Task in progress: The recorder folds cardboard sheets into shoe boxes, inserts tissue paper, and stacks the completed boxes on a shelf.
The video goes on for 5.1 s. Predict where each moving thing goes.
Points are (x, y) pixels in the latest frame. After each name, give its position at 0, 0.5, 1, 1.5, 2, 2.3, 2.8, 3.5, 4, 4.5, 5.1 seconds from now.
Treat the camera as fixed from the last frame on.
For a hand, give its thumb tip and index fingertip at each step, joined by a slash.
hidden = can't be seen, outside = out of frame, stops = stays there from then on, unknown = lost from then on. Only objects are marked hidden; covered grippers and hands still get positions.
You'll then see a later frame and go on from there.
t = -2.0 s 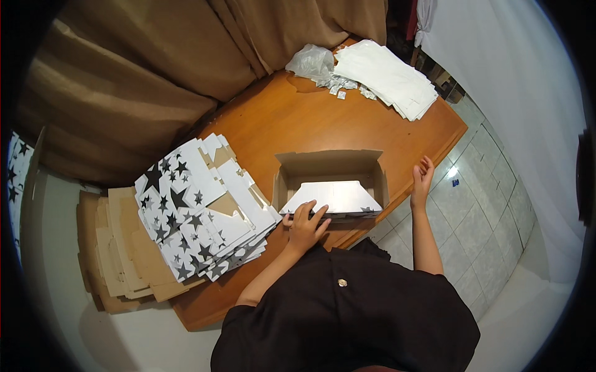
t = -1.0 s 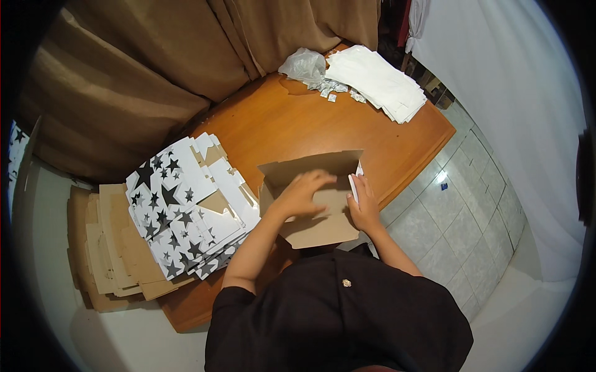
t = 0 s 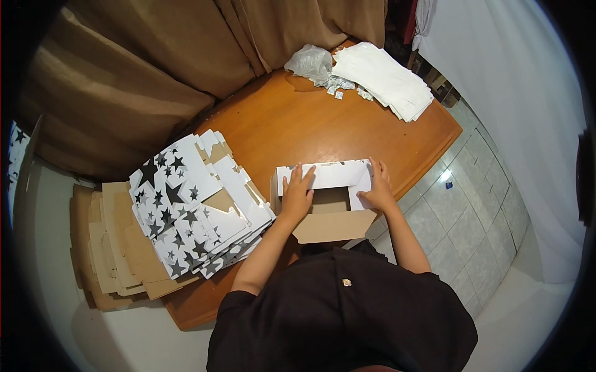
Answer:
star-patterned shoe box: (327, 195) (326, 190) (326, 190) (326, 191) (326, 190) (326, 190) (327, 188) (310, 149) (328, 174) stops
left hand: (313, 193)/(314, 169) (252, 180)/(222, 167) (294, 198)/(275, 172) (297, 206)/(273, 181) (296, 206)/(275, 182) (296, 204)/(277, 182) (260, 203)/(278, 199) (240, 193)/(251, 177) (295, 199)/(283, 177) (284, 162)/(279, 152) (303, 206)/(281, 177)
right hand: (360, 194)/(369, 160) (362, 206)/(380, 168) (361, 218)/(374, 177) (359, 199)/(374, 177) (359, 201)/(362, 188) (358, 202)/(356, 192) (322, 219)/(316, 192) (326, 167)/(338, 129) (382, 193)/(390, 185) (378, 187)/(374, 179) (373, 181)/(376, 173)

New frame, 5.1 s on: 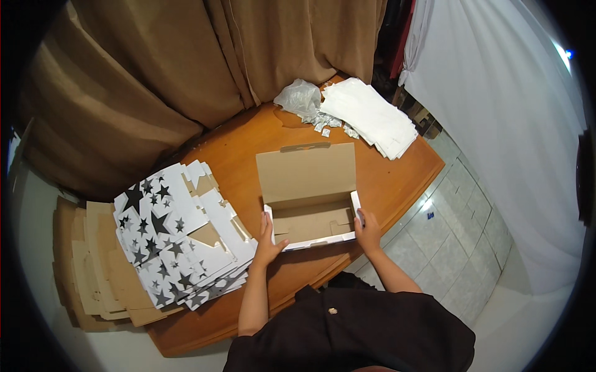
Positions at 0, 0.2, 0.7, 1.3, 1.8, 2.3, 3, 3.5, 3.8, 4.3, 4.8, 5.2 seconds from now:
star-patterned shoe box: (311, 209) (307, 203) (309, 177) (319, 167) (319, 172) (309, 174) stops
white tissue paper sheet: (370, 115) (370, 115) (374, 111) (374, 112) (378, 128) (367, 164) (311, 187) (326, 179) (319, 181) (315, 186) (316, 183) (321, 180)
left hand: (288, 243)/(267, 213) (289, 241)/(264, 216) (306, 214)/(272, 201) (339, 180)/(332, 170) (363, 186)/(356, 176) (356, 180)/(352, 180) (294, 204)/(289, 205) (307, 195)/(295, 182) (328, 188)/(326, 180) (327, 197)/(324, 192) (324, 195)/(320, 201) (332, 198)/(328, 192)
right hand: (357, 219)/(361, 210) (354, 205)/(354, 200) (372, 145)/(369, 137) (385, 142)/(382, 136) (386, 167)/(386, 165) (381, 216)/(377, 209) (349, 187)/(353, 167) (363, 186)/(363, 171) (362, 183)/(362, 169) (365, 193)/(362, 174) (358, 155)/(356, 144) (334, 142)/(331, 133)

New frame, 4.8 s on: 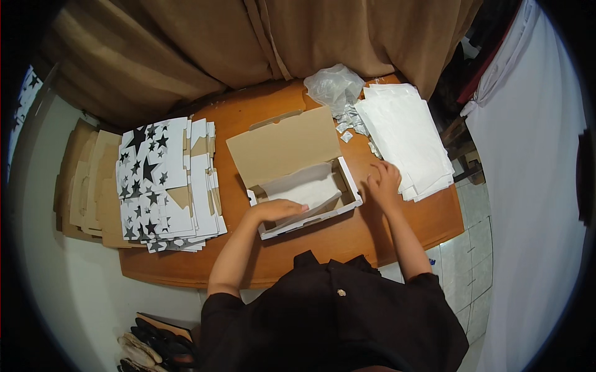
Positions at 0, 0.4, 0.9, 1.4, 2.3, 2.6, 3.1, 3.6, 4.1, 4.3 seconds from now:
star-patterned shoe box: (297, 181) (297, 181) (297, 181) (297, 181) (296, 185) (297, 181) (302, 200) stops
small silica gel packet: (346, 137) (346, 137) (348, 151) (363, 147) (311, 205) (311, 205) (311, 205) hidden hidden hidden
left hand: (304, 208)/(304, 210) (308, 217)/(310, 207) (316, 211)/(317, 211) (314, 197)/(317, 184) (276, 207)/(275, 196) (290, 234)/(288, 221) (294, 232)/(292, 222) (313, 233)/(310, 224) (297, 235)/(291, 225) (283, 226)/(279, 215)
right hand: (369, 179)/(372, 166) (356, 151)/(356, 139) (355, 157)/(356, 155) (366, 153)/(366, 149) (331, 187)/(326, 176) (330, 135)/(344, 117) (336, 157)/(350, 141) (328, 209)/(353, 177) (331, 217)/(340, 200) (335, 216)/(342, 201)

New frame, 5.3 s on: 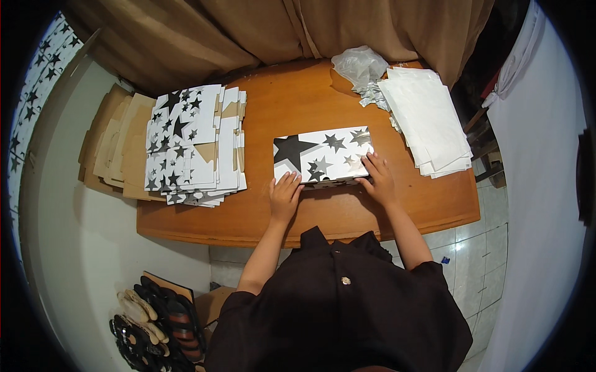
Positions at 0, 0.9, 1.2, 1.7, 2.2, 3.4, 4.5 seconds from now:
star-patterned shoe box: (323, 157) (323, 155) (324, 153) (323, 154) (323, 153) (321, 162) (311, 174)
left hand: (302, 187)/(299, 178) (308, 188)/(305, 181) (309, 188)/(305, 180) (327, 181)/(326, 170) (324, 181)/(326, 170) (310, 189)/(316, 180) (337, 220)/(339, 199)
right hand: (358, 180)/(362, 161) (341, 185)/(336, 179) (340, 183)/(336, 178) (339, 184)/(334, 179) (340, 184)/(333, 180) (369, 188)/(370, 166) (362, 175)/(368, 153)

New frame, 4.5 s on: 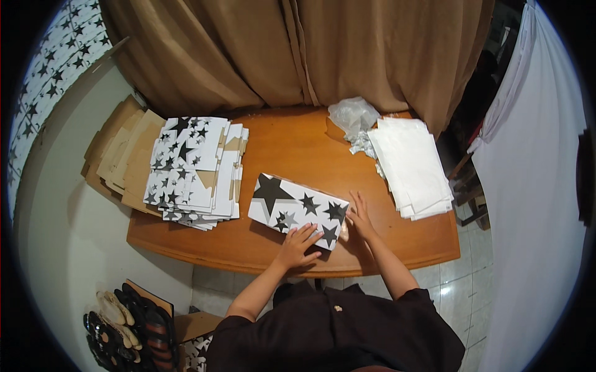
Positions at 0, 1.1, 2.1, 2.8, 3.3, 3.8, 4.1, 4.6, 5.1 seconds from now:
star-patterned shoe box: (298, 210) (58, 269) hidden hidden hidden hidden hidden hidden hidden
star-patterned cardboard box blank: (192, 167) (192, 167) (192, 167) (192, 167) (192, 167) (192, 167) (192, 167) (184, 163) (180, 166)
left hand: (318, 254)/(321, 234) (142, 345)/(84, 333) unknown
right hand: (345, 214)/(351, 195) (138, 320)/(121, 274) unknown

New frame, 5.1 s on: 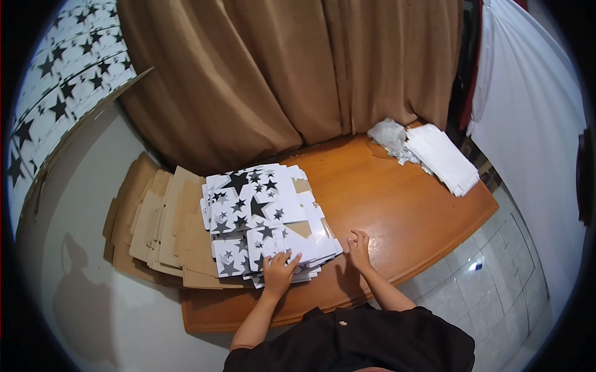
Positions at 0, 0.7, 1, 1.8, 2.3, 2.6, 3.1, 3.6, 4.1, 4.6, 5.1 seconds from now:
star-patterned cardboard box blank: (265, 219) (294, 197) (377, 201) (417, 199) (399, 225) (400, 235) (394, 228) (394, 223) (397, 221) (394, 228) (390, 237)
left hand: (294, 265)/(300, 255) (202, 233)/(210, 228) (274, 218)/(280, 212) (355, 220)/(353, 215) (331, 215)/(340, 209) (338, 223)/(348, 222) (332, 220)/(340, 223) (338, 215)/(339, 212) (396, 205)/(389, 187) (392, 243)/(388, 233) (348, 213)/(343, 196)
right hand: (349, 238)/(353, 230) (408, 212)/(402, 204) (448, 192)/(438, 182) (456, 201)/(447, 193) (438, 198)/(428, 196) (435, 204)/(426, 202) (428, 205)/(420, 206) (438, 201)/(435, 195) (435, 228)/(431, 205) (435, 222)/(431, 211) (421, 243)/(416, 240)

